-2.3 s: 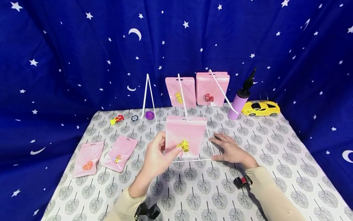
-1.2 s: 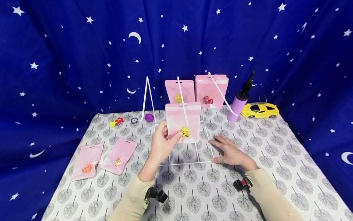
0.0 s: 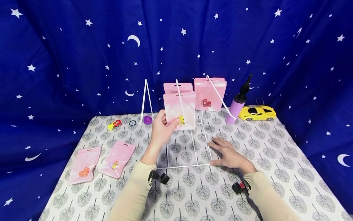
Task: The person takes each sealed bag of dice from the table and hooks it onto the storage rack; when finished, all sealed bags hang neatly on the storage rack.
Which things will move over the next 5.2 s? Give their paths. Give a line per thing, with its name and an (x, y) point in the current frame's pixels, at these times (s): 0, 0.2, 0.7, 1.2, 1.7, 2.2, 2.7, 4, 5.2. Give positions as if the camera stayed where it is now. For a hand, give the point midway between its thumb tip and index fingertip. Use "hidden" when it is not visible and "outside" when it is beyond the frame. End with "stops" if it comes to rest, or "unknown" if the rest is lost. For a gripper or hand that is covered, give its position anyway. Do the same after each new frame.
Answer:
pink bag of yellow dice: (180, 111) (179, 109) (179, 106) (179, 105) (179, 104) stops
left hand: (182, 117) (181, 115) (181, 112) (181, 111) (181, 112) (179, 119) (171, 129) (137, 147) (117, 152)

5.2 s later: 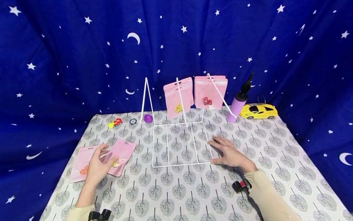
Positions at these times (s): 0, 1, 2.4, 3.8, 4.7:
left hand: (118, 151) (116, 154) (115, 159) (121, 164) (123, 161)

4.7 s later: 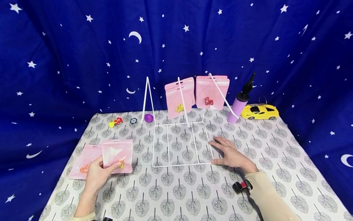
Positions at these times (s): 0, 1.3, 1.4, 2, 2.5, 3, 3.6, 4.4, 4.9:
pink bag of multicolored dice: (117, 157) (122, 151) (123, 151) (129, 149) (134, 146) (140, 142) (144, 138) (146, 127) (147, 120)
left hand: (123, 161) (129, 155) (129, 155) (134, 154) (140, 150) (146, 146) (149, 144) (152, 133) (153, 125)

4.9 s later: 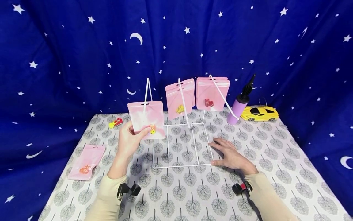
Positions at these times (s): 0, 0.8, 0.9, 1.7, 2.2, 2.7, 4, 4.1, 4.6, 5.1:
pink bag of multicolored dice: (147, 120) (148, 111) (148, 110) (147, 102) (149, 100) (149, 100) (149, 97) stops
left hand: (153, 126) (155, 116) (155, 115) (153, 107) (156, 104) (155, 105) (148, 123) (146, 125) (136, 132) (124, 140)

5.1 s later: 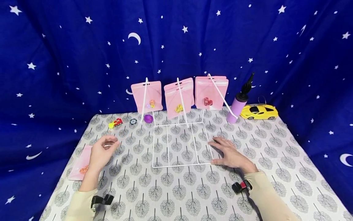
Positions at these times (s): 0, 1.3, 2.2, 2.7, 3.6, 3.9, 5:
left hand: (124, 140) (93, 155) (87, 159) (89, 161) (86, 164) (86, 164) (97, 161)

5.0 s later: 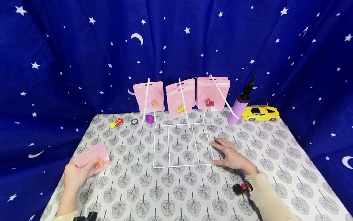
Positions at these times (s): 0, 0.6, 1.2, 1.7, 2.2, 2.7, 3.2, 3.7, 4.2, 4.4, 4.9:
pink bag of orange dice: (92, 160) (102, 154) (108, 149) (121, 146) (132, 144) (139, 142) (144, 141) (146, 136) (148, 124) (147, 120) (148, 112)
left hand: (99, 161) (108, 151) (115, 145) (128, 143) (138, 142) (146, 141) (149, 137) (150, 132) (151, 123) (151, 119) (153, 111)

